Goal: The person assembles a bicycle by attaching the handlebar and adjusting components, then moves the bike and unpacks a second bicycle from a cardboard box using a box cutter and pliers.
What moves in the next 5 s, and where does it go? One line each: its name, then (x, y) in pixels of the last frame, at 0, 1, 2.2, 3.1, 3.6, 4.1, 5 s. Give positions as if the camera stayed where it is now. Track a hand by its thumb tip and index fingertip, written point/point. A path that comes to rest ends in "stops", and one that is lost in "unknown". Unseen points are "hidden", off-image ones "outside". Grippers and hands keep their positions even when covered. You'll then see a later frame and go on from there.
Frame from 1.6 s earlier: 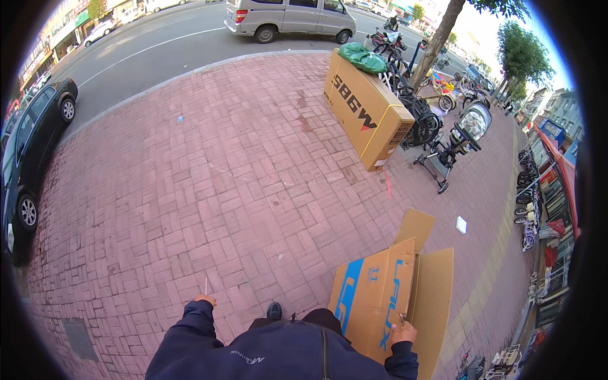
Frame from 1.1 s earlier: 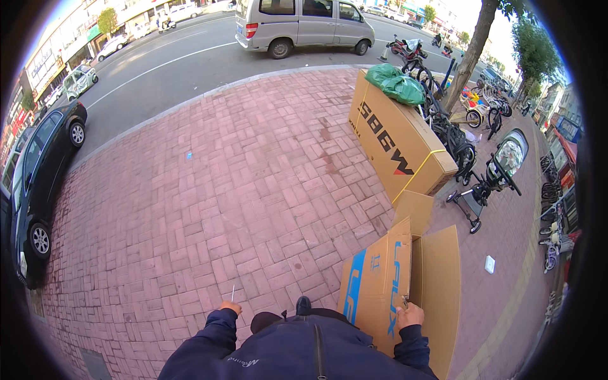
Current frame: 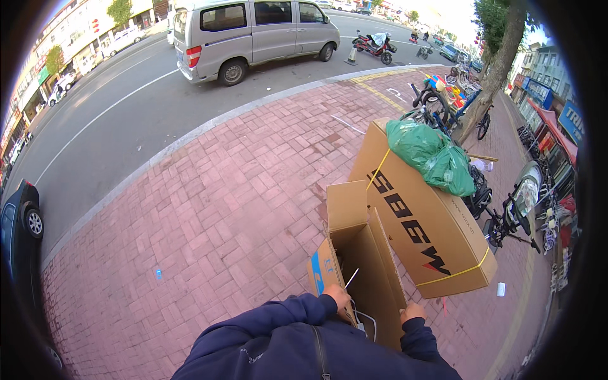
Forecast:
cardboard bike box with blue LAUX stripe: (359, 271) (358, 215) (349, 164) (331, 105) (355, 103) stops
yellow-handled T wrench: (349, 282) (317, 149) (327, 103) (304, 91) (296, 87) (298, 102) (367, 142)
left hand: (343, 299)/(342, 300) (315, 156)/(310, 159) (322, 105)/(321, 107) (274, 90)/(272, 90) (293, 88)/(291, 89) (291, 102)/(291, 102) (362, 139)/(365, 143)
right hand: (401, 311)/(409, 307) (368, 233)/(376, 242) (344, 127)/(348, 132) (283, 73)/(286, 77) (232, 122)/(228, 119) (237, 121)/(234, 122) (249, 165)/(246, 166)

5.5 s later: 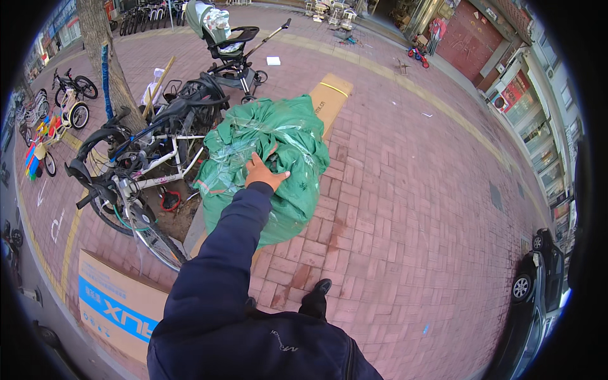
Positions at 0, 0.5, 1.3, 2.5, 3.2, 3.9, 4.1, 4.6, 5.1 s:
brown TRINX cardboard bike box: (318, 119) (318, 119) (318, 119) (318, 119) (318, 119) (297, 135) (304, 128) (301, 129) (326, 93)
green plastic bag bundle: (266, 166) (256, 171) (235, 286) (172, 324) (147, 308) (147, 308) hidden hidden hidden
yellow-handled T wrench: (269, 155) (250, 169) (245, 289) (175, 289) (368, 138) (400, 139) (405, 170) (406, 109) (403, 73)
yellow packing strap: (334, 88) (334, 88) (334, 88) (334, 88) (334, 88) (327, 100) (327, 100) (338, 77) (346, 62)
left hand: (286, 174)/(253, 155) (257, 174)/(241, 175) (246, 286)/(243, 294) (169, 295)/(176, 306) (370, 137)/(369, 140) (315, 116)/(316, 119) (312, 119)/(315, 121) (301, 112)/(304, 113) (329, 80)/(330, 83)
right hand: (351, 340)/(348, 344) (404, 268)/(403, 270) (377, 198)/(377, 200) (365, 192)/(365, 196) (367, 149)/(364, 151) (399, 137)/(397, 140) (401, 168)/(402, 170) (407, 181)/(408, 187) (403, 74)/(405, 79)

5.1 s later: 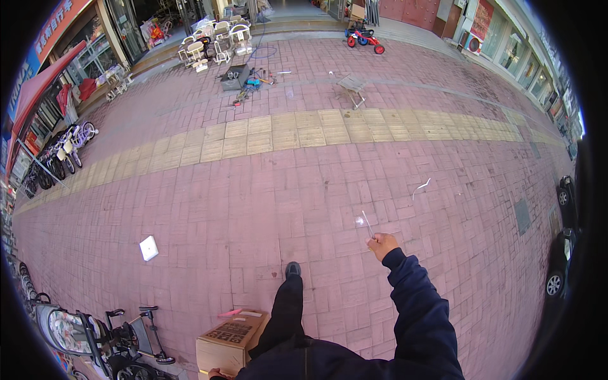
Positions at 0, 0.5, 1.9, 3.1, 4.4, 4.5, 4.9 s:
brown TRINX cardboard bike box: (230, 344) (235, 285) (272, 175) (308, 123) (288, 72) (288, 71) (299, 71)
yellow-handled T wrench: (369, 228) (395, 267) (376, 72) (309, 35) hidden hidden (296, 28)
small grey slatted folding stool: (351, 90) (351, 90) (351, 90) (351, 90) (355, 100) (355, 100) (361, 80)
yellow packing strap: (214, 350) (215, 273) (280, 108) (298, 67) (303, 30) stops
left hand: (216, 361)/(221, 365) (221, 276)/(226, 284) (277, 122)/(281, 126) (308, 77)/(311, 82) (349, 95)/(355, 101) (350, 97)/(356, 101) (364, 77)/(367, 79)
right hand: (369, 243)/(375, 247) (388, 272)/(393, 279) (375, 75)/(378, 79) (308, 38)/(310, 38) (289, 28)/(288, 28) (289, 28)/(289, 28) (295, 31)/(294, 32)

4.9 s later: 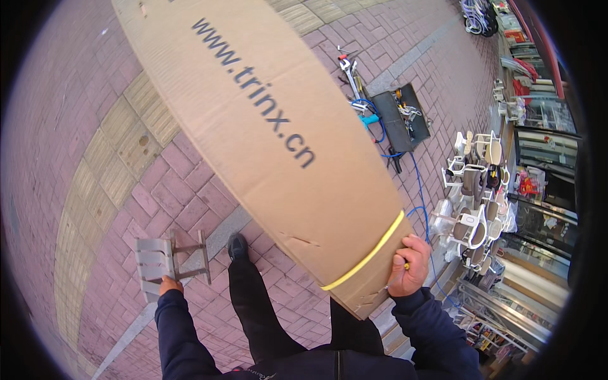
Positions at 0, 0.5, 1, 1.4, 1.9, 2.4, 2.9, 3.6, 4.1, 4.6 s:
brown TRINX cardboard bike box: (257, 114) (206, 87) stops
yellow-handled T wrench: (407, 266) (419, 254) (405, 213) (387, 183) (369, 178) (367, 173) (367, 173) hidden hidden hidden
small grey slatted folding stool: (166, 263) (270, 343) (326, 308) (351, 290) (388, 256) stops
orange-handled scissors: (346, 143) (346, 143) (346, 143) (346, 143) (346, 143) (346, 143) (419, 196) (452, 215) (403, 212) (380, 128)
yellow packing strap: (369, 256) (369, 256) (369, 256) (369, 256) (369, 256) (369, 256) (369, 256) (369, 256) (314, 221) (285, 243)
left hand: (177, 282)/(168, 280) (282, 355)/(275, 354) (345, 319)/(341, 320) (370, 301)/(367, 303) (360, 280)/(353, 279) (377, 252)/(370, 251) (393, 224)/(376, 224) (400, 210)/(385, 200) (297, 221)/(303, 217) (288, 255)/(290, 240)
right hand: (396, 254)/(401, 251) (402, 256)/(395, 258) (400, 220)/(401, 220) (389, 191)/(389, 190) (371, 183)/(371, 178) (339, 147)/(338, 147) (415, 204)/(411, 205) (448, 224)/(443, 215) (404, 212)/(395, 214) (392, 135)/(388, 144)

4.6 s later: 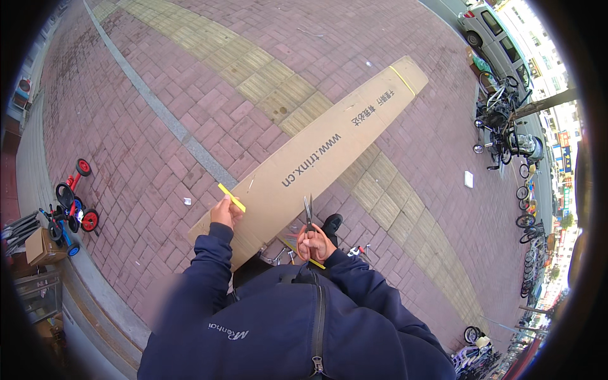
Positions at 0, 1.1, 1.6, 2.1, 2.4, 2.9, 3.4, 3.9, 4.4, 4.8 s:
orange-handled scissors: (309, 226) (397, 102) (407, 99) (413, 107) (409, 102) (415, 100) (405, 98) (406, 95) (408, 105) (411, 134)
yellow packing strap: (232, 198) (234, 161) stops
left hand: (230, 195)/(238, 198) (287, 195)/(251, 171) (306, 155)/(281, 143) (306, 157)/(281, 144) (307, 157)/(281, 145) (310, 155)/(284, 143) (310, 155)/(283, 143) (311, 155)/(284, 143) (312, 151)/(289, 141) (313, 149)/(292, 141)
right hand: (307, 241)/(301, 244) (392, 103)/(389, 106) (404, 105)/(400, 105) (420, 110)/(421, 107) (414, 105)/(413, 100) (420, 101)/(420, 96) (408, 101)/(411, 96) (409, 97)/(413, 92) (414, 109)/(416, 109) (409, 139)/(412, 140)

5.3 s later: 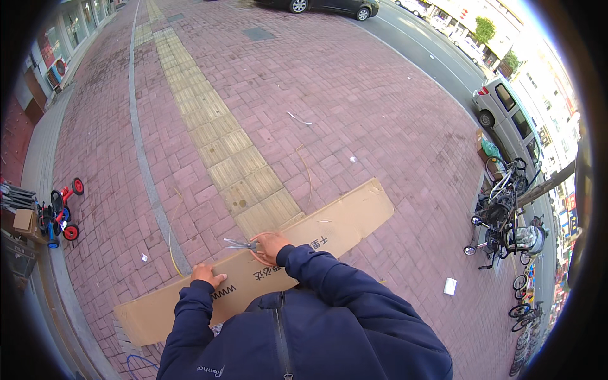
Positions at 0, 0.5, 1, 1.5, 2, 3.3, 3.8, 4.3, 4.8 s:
brown TRINX cardboard bike box: (266, 266) (261, 265) (252, 257) (251, 263) (242, 265) (238, 266) (252, 270) (245, 270) (229, 265)
orange-handled scissors: (251, 246) (248, 258) (260, 240) (288, 268) (299, 269) (314, 272) (318, 298) (308, 296) (276, 326)
left hand: (226, 277)/(212, 271) (222, 289)/(208, 284) (220, 300)/(211, 297) (222, 315)/(221, 314) (225, 308)/(223, 307) (222, 312)/(216, 301) (243, 330)/(228, 332) (219, 287)/(219, 294) (222, 283)/(221, 295)
right hand: (260, 254)/(260, 241) (255, 262)/(257, 251) (267, 251)/(276, 246) (297, 271)/(306, 261) (305, 263)/(307, 259) (321, 266)/(323, 267) (323, 298)/(318, 286) (312, 303)/(313, 292) (275, 331)/(270, 328)

